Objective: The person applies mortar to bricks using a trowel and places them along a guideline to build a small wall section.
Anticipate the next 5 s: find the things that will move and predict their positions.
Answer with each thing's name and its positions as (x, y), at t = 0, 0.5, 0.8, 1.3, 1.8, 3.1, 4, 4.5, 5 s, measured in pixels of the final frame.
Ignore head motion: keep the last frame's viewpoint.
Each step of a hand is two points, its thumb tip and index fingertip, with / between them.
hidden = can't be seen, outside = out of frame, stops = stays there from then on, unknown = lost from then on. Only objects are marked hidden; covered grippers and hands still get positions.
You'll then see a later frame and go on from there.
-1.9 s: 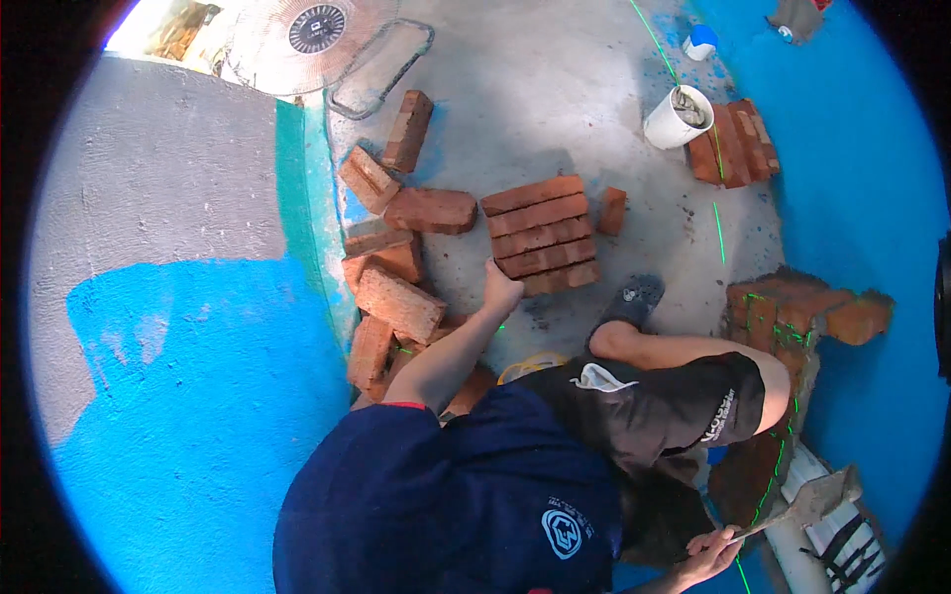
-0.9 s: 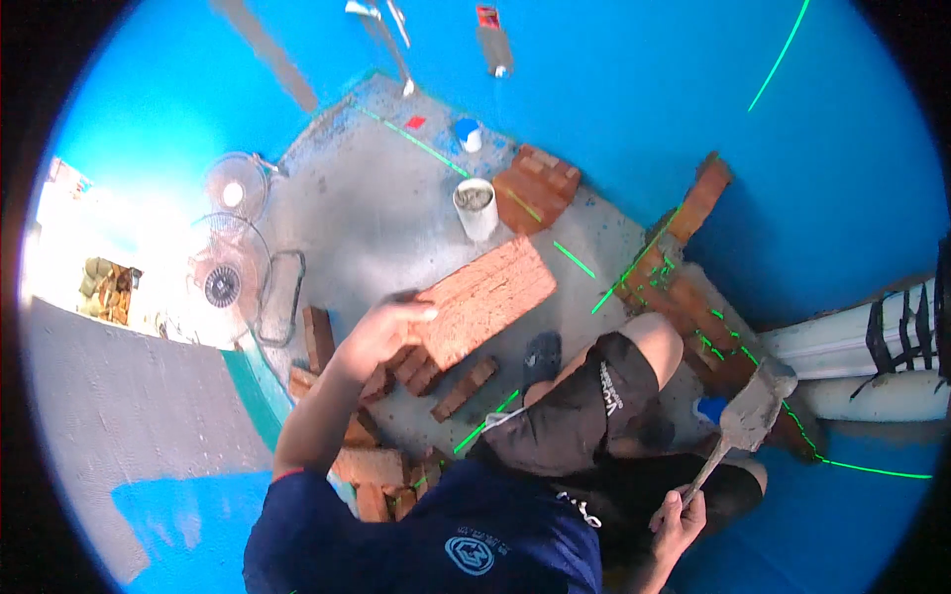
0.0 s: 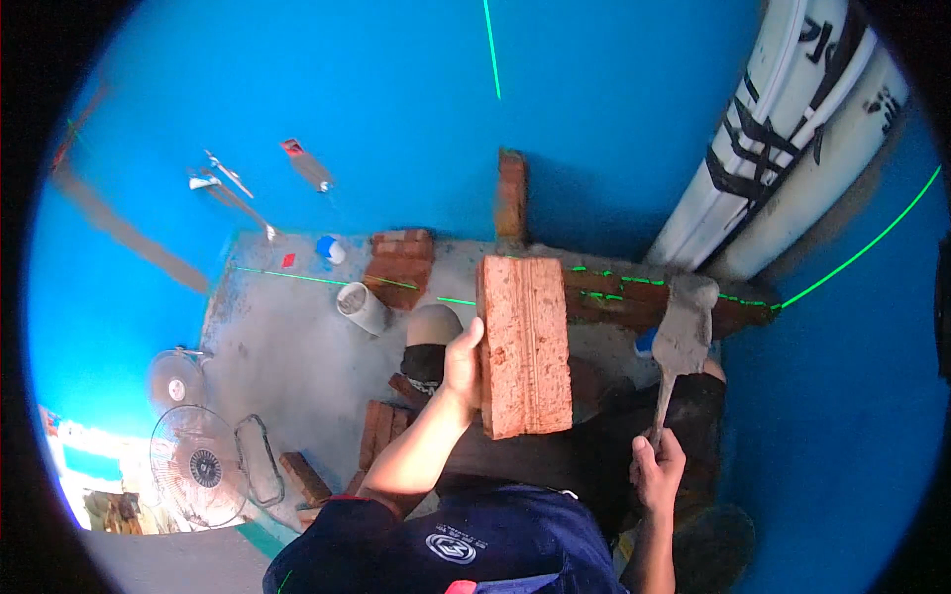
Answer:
metal trowel: (681, 342) (672, 335) (635, 351) (631, 353) (801, 539) (748, 554) (659, 381) (706, 394) (662, 382)
red brick with grooved face: (525, 346) (544, 378) (541, 391) (533, 393) (529, 371) (558, 405) (525, 403) (542, 385) (531, 422)
left hand: (465, 318)/(527, 312) (520, 337)/(561, 346) (533, 347)/(565, 364) (516, 355)/(554, 366) (518, 321)/(567, 335) (550, 369)/(585, 365) (507, 361)/(578, 320) (514, 348)/(549, 341) (519, 385)/(565, 365)
right hand: (636, 441)/(641, 449) (683, 419)/(676, 421) (686, 420)/(695, 411) (692, 411)/(696, 394) outside outside (715, 424)/(719, 408) (767, 442)/(773, 429) (713, 427)/(714, 441)

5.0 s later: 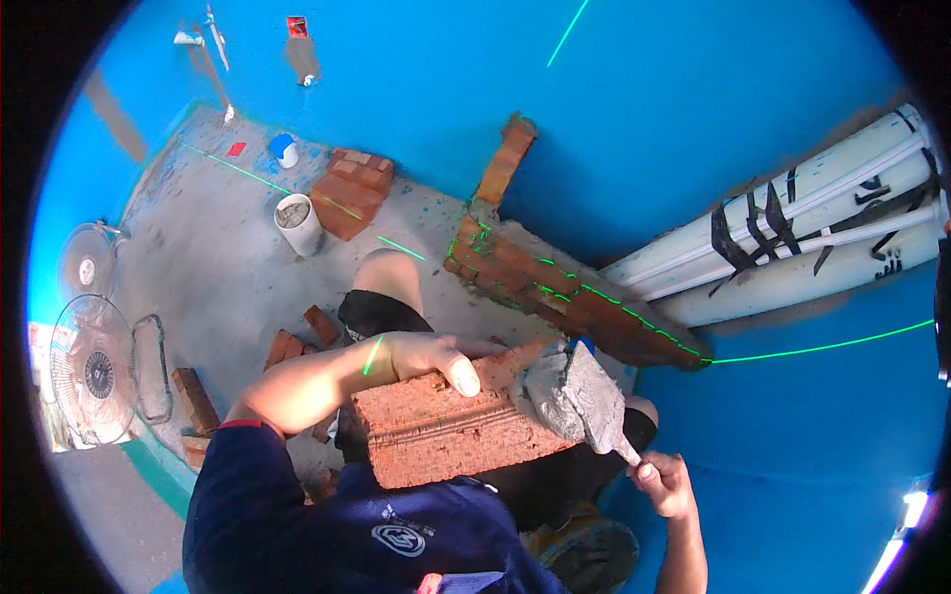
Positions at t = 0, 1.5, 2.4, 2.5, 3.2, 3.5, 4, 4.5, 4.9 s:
metal trowel: (597, 408) (585, 385) (610, 304) (642, 301) (680, 312) (663, 231) (622, 169) (607, 158) (610, 161)
red brick with grooved face: (464, 420) (476, 369) (504, 320) (519, 317) (533, 325) (539, 270) (527, 224) stops
left hand: (471, 386)/(513, 369) (457, 339)/(499, 316) (490, 312)/(480, 260) (504, 334)/(498, 266) (537, 358)/(545, 308) (550, 287)/(543, 258) (554, 230)/(546, 217) (551, 228)/(549, 223) (537, 219)/(538, 229)
right hand: (639, 467)/(632, 476) (616, 477)/(590, 507) (559, 397)/(555, 390) (566, 384)/(575, 380) (606, 404)/(627, 380) (587, 329)/(630, 294) (578, 263)/(598, 245) (574, 251)/(589, 232) (575, 253)/(593, 234)

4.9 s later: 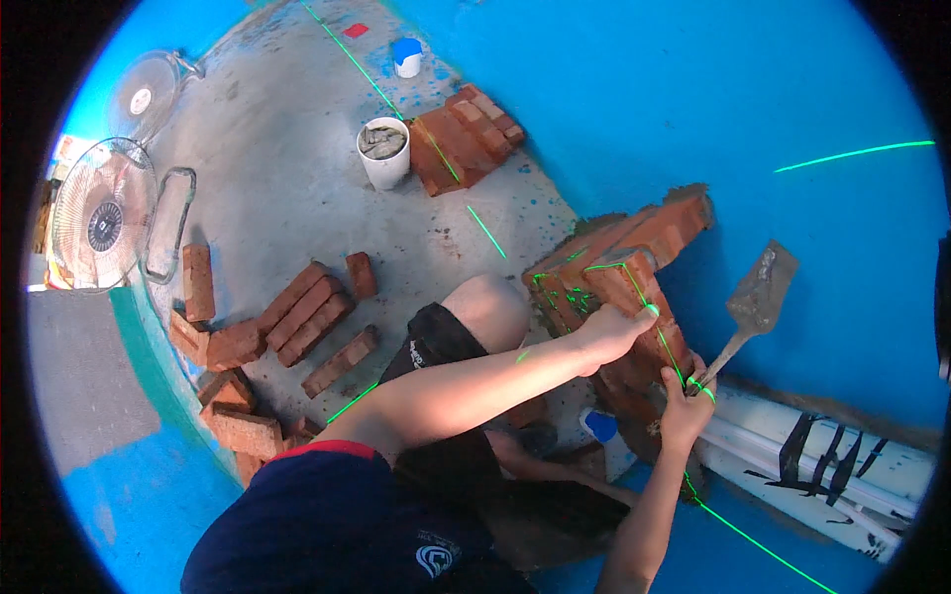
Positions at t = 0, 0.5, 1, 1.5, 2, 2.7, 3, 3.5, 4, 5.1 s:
metal trowel: (758, 301) (752, 295) (751, 295) (765, 312) (773, 413) (714, 407) (683, 416) (697, 415) (696, 409) (621, 411)
left hand: (656, 318)/(647, 318) (651, 308)/(645, 311) (655, 309)/(647, 309) (641, 302)/(618, 306) (618, 284)/(590, 266) (647, 284)/(636, 273) (649, 290)/(644, 280) (651, 291)/(642, 280) (651, 287)/(645, 278) (644, 284)/(631, 272)
right hand: (667, 370)/(693, 358) (671, 366)/(695, 354) (668, 368)/(694, 355) (683, 373)/(709, 360) (718, 481)/(696, 491) (660, 499)/(638, 482) (639, 509)/(619, 489) (642, 510)/(625, 489) (639, 510)/(623, 489) (643, 479)/(658, 478)

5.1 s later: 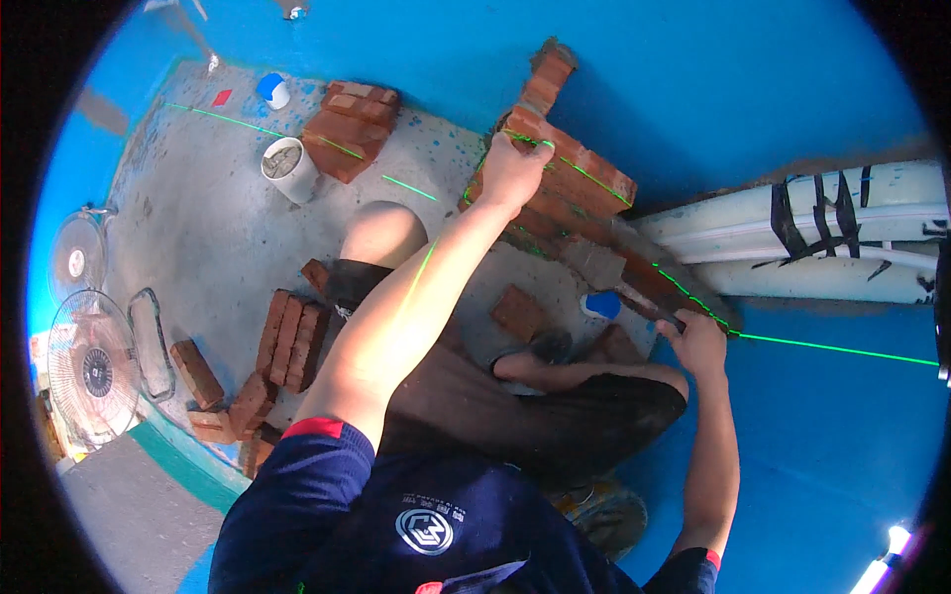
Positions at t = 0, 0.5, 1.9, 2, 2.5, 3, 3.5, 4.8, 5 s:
metal trowel: (602, 272) (565, 222) (439, 196) (450, 168) (461, 145) (460, 131) (579, 79) (612, 316) (590, 301)
left hand: (548, 143)/(532, 141) (582, 364)/(584, 349) (522, 395)/(534, 388) (523, 389)/(535, 379) (518, 366)/(519, 352) (517, 363)/(522, 351) (515, 376)/(528, 350) (572, 164)/(536, 150) (552, 156)/(509, 146)
right hand: (660, 325)/(675, 319) (629, 276)/(648, 265) (427, 224)/(427, 239) (430, 220)/(430, 234) (425, 198)/(420, 214) (422, 182)/(415, 201) (535, 205)/(525, 222) (588, 413)/(586, 429) (576, 400)/(575, 416)

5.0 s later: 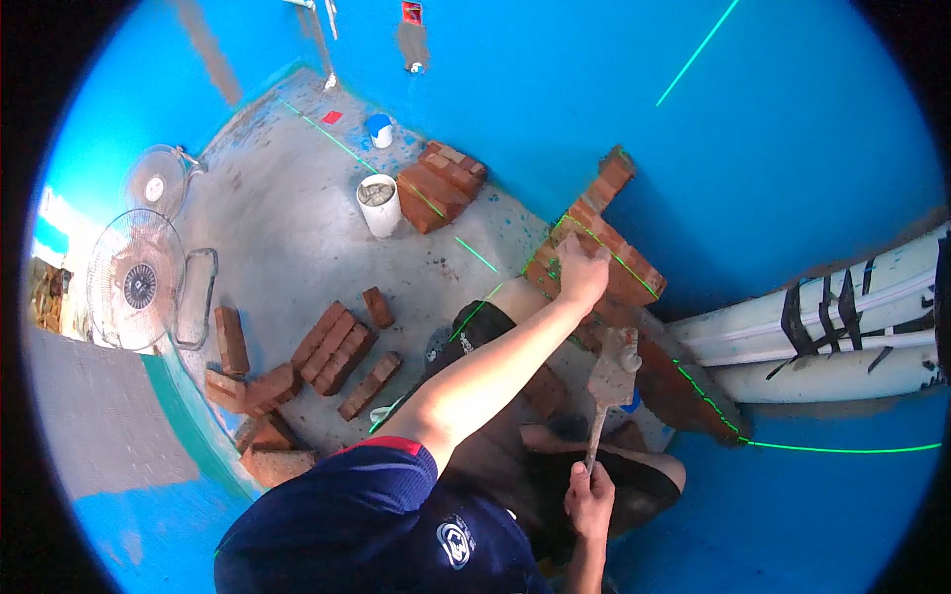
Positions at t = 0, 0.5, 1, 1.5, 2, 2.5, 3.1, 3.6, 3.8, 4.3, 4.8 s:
metal trowel: (612, 379) (605, 374) (571, 333) (569, 288) (581, 302) (593, 315) (670, 390) (741, 411) (739, 403) (729, 418) (736, 449)
red brick: (370, 386) (370, 386) (370, 386) (370, 386) (370, 386) (370, 386) (370, 386) (370, 386) (380, 379) (365, 362) (360, 271)
left hand: (606, 248)/(573, 234) (604, 259)/(582, 238) (585, 217)/(568, 219) (585, 222)/(566, 221) (586, 219)/(571, 218) (584, 222)/(567, 220) (555, 186)/(539, 181) (321, 373)/(312, 373) (381, 407)/(363, 373) (355, 363)/(359, 344) (334, 254)/(379, 251)
right hand: (580, 463)/(576, 481) (577, 454)/(573, 473) (569, 419)/(567, 431) (578, 367)/(576, 391) (585, 380)/(584, 405) (597, 391)/(592, 417) (639, 475)/(629, 493) (681, 478)/(667, 487) (685, 469)/(672, 480) (667, 484)/(653, 501) (658, 501)/(644, 513)

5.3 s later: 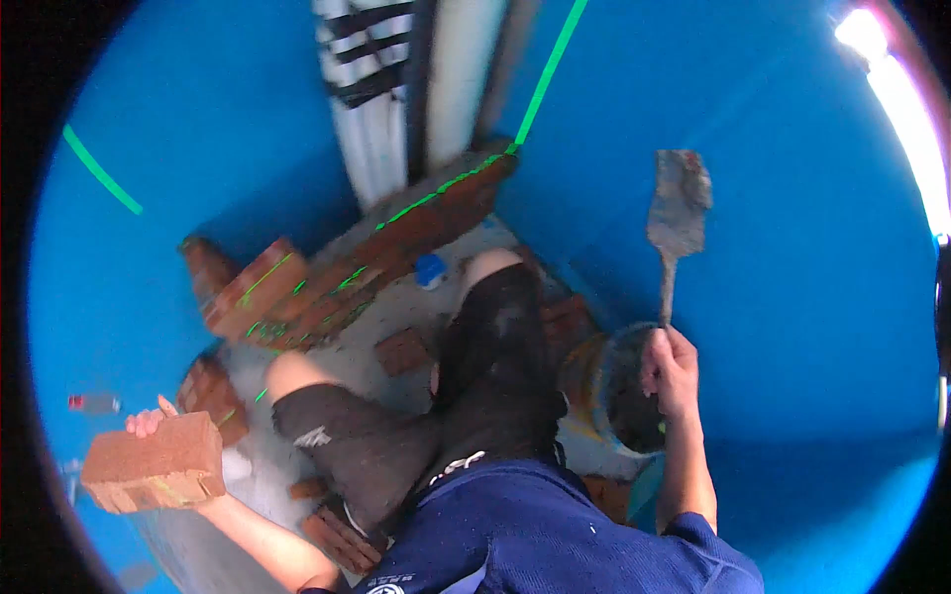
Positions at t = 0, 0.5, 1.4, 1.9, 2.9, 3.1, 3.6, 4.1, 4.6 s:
metal trowel: (676, 223) (556, 234) (411, 316) (386, 272) (385, 318) (429, 326) (393, 312) (383, 308) (393, 343)
red brick: (155, 463) (355, 302) (326, 360) (349, 363) (331, 363) (308, 354) (322, 331) (336, 323) (338, 305)
left hand: (129, 434)/(132, 434) (321, 315)/(334, 267) (283, 360)/(330, 302) (311, 374)/(355, 312) (296, 363)/(328, 310) (274, 365)/(309, 312) (330, 333)/(318, 305) (341, 320)/(317, 305) (333, 315)/(309, 305)
right hand: (659, 331)/(654, 356) (578, 355)/(573, 367) (493, 362)/(485, 341) (454, 372)/(457, 357) (476, 377)/(480, 370) (506, 384)/(517, 374) (494, 383)/(501, 371) (472, 387)/(480, 377) (483, 402)/(494, 392)

